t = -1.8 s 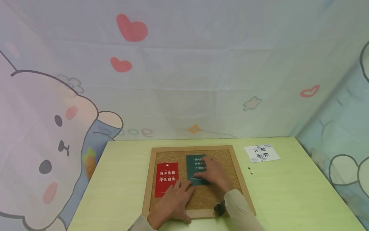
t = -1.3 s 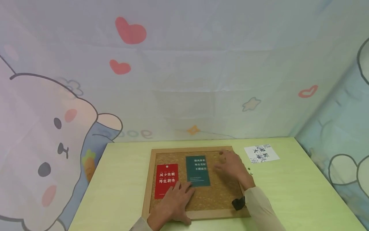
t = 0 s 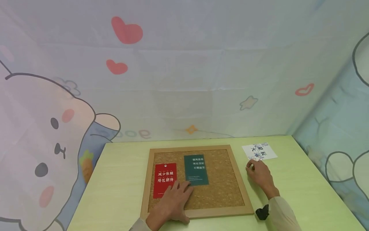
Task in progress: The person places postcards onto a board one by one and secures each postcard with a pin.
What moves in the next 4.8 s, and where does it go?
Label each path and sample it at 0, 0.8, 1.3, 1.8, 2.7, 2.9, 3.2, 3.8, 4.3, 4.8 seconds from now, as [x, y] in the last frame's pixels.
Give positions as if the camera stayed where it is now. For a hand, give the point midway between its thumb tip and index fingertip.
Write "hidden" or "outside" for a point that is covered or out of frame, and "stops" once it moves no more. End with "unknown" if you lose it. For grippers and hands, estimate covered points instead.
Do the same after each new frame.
small metal pin: [247, 167] [229, 156] [208, 156] [196, 157] [193, 156] stops
right hand: [242, 165] [225, 154] [206, 154] [194, 156] [194, 154] stops

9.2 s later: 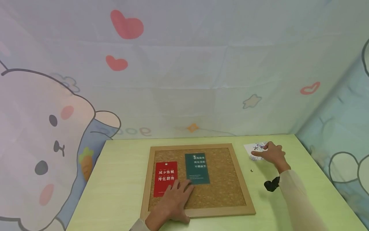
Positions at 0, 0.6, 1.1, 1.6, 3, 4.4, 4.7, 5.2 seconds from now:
white postcard with blue characters: [259, 151] [262, 150] [261, 155] [264, 154] [242, 149] [224, 172] stops
left hand: [192, 198] [192, 198] [192, 198] [192, 198] [192, 198] [192, 198] [192, 198] [203, 199]
right hand: [253, 150] [260, 154] [263, 155] [264, 153] [240, 143] [221, 163] stops

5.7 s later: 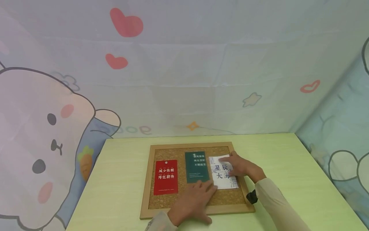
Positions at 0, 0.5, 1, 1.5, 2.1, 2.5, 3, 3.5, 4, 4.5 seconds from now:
small metal pin: hidden hidden hidden [251, 169] [251, 168] [243, 161] [229, 159] [222, 158] [220, 158] [219, 156]
right hand: [220, 164] [220, 164] [229, 157] [245, 167] [246, 166] [238, 159] [225, 157] [218, 157] [217, 157] [216, 155]

